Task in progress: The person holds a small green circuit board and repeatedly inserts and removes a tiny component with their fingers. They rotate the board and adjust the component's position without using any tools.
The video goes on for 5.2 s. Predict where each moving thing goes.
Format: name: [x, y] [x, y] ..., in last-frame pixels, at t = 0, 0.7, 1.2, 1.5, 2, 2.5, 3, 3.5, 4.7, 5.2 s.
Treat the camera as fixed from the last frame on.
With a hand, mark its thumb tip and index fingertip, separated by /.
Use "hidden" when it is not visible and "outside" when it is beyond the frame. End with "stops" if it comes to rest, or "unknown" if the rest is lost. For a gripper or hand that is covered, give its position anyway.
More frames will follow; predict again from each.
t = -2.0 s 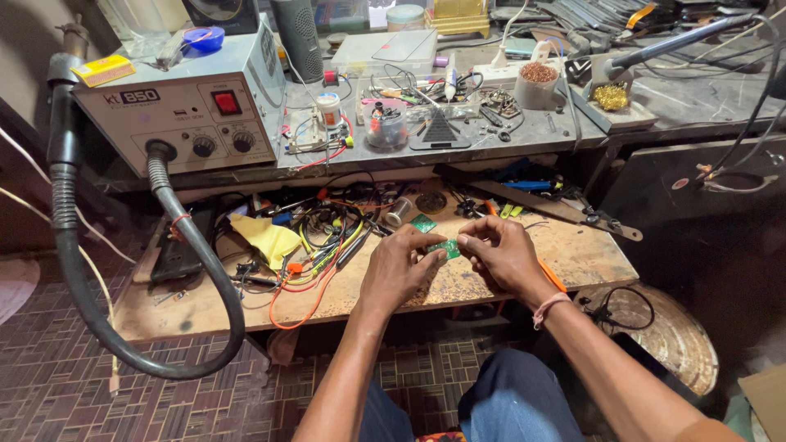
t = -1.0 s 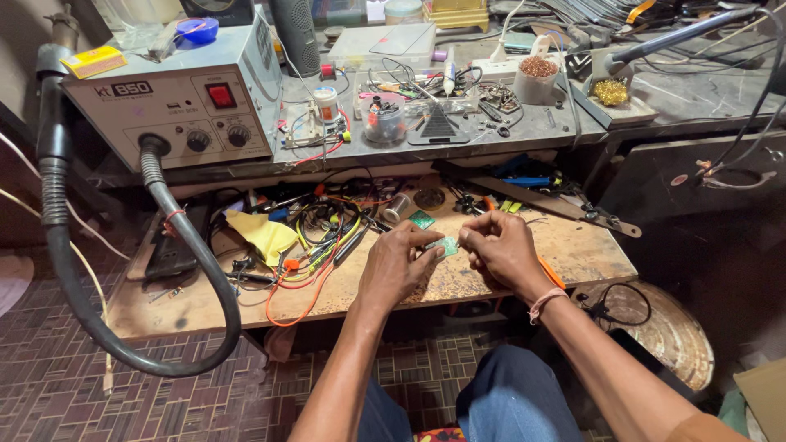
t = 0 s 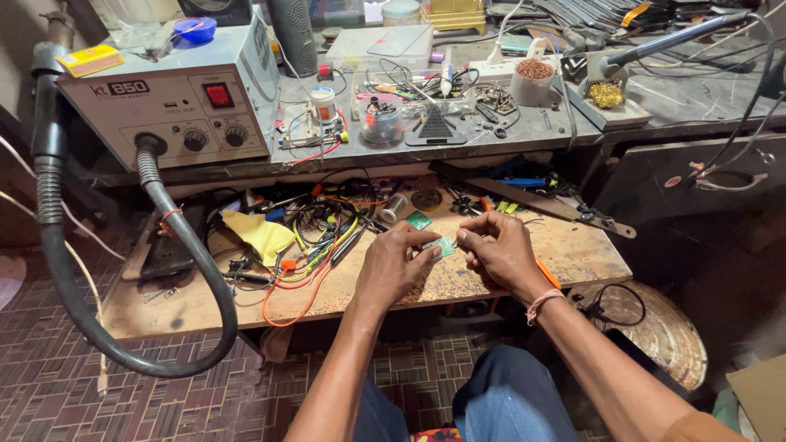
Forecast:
left hand: [439, 251]/[438, 237] [439, 249]/[437, 236] [434, 247]/[436, 237] [427, 247]/[436, 239] [434, 247]/[436, 240] [439, 254]/[436, 238] [419, 246]/[428, 259] [405, 215]/[421, 260] [421, 253]/[427, 247] [408, 241]/[429, 247]
right hand: [462, 235]/[465, 234] [461, 232]/[463, 231] [460, 231]/[464, 231] [455, 242]/[462, 241] [448, 248]/[451, 241] [452, 244]/[450, 237] [458, 234]/[455, 231] [473, 230]/[457, 234] [461, 230]/[453, 225] [458, 238]/[450, 231]

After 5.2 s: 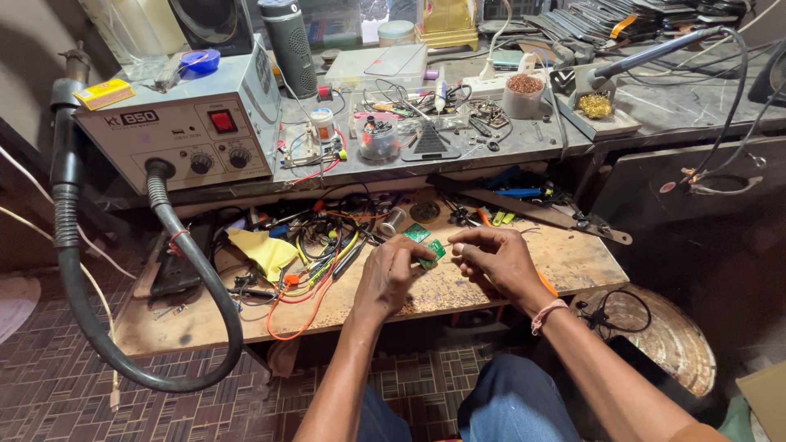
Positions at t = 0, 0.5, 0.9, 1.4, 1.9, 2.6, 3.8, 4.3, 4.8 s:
left hand: [409, 252]/[430, 258] [429, 256]/[429, 244] [434, 257]/[435, 249] [429, 257]/[434, 248] [428, 257]/[433, 248] [426, 257]/[433, 246] [430, 258]/[429, 241] stops
right hand: [458, 248]/[451, 241] [451, 254]/[447, 251] [452, 261]/[451, 254] [454, 258]/[453, 256] [455, 259]/[453, 257] [455, 254]/[455, 251] [446, 264]/[444, 253] [453, 256]/[451, 251] [446, 265]/[444, 254]

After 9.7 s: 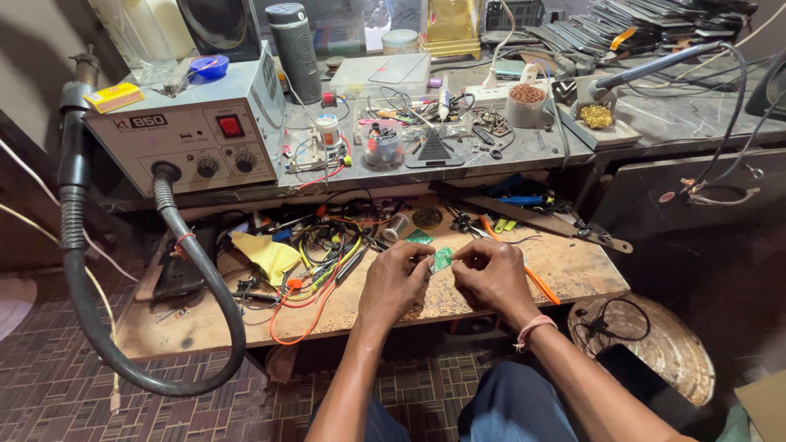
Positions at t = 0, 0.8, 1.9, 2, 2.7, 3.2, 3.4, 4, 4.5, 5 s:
left hand: [431, 261]/[430, 252] [431, 260]/[430, 252] [430, 262]/[428, 257] [431, 262]/[429, 255] [426, 266]/[438, 253] [435, 270]/[434, 263] [443, 278]/[433, 261] stops

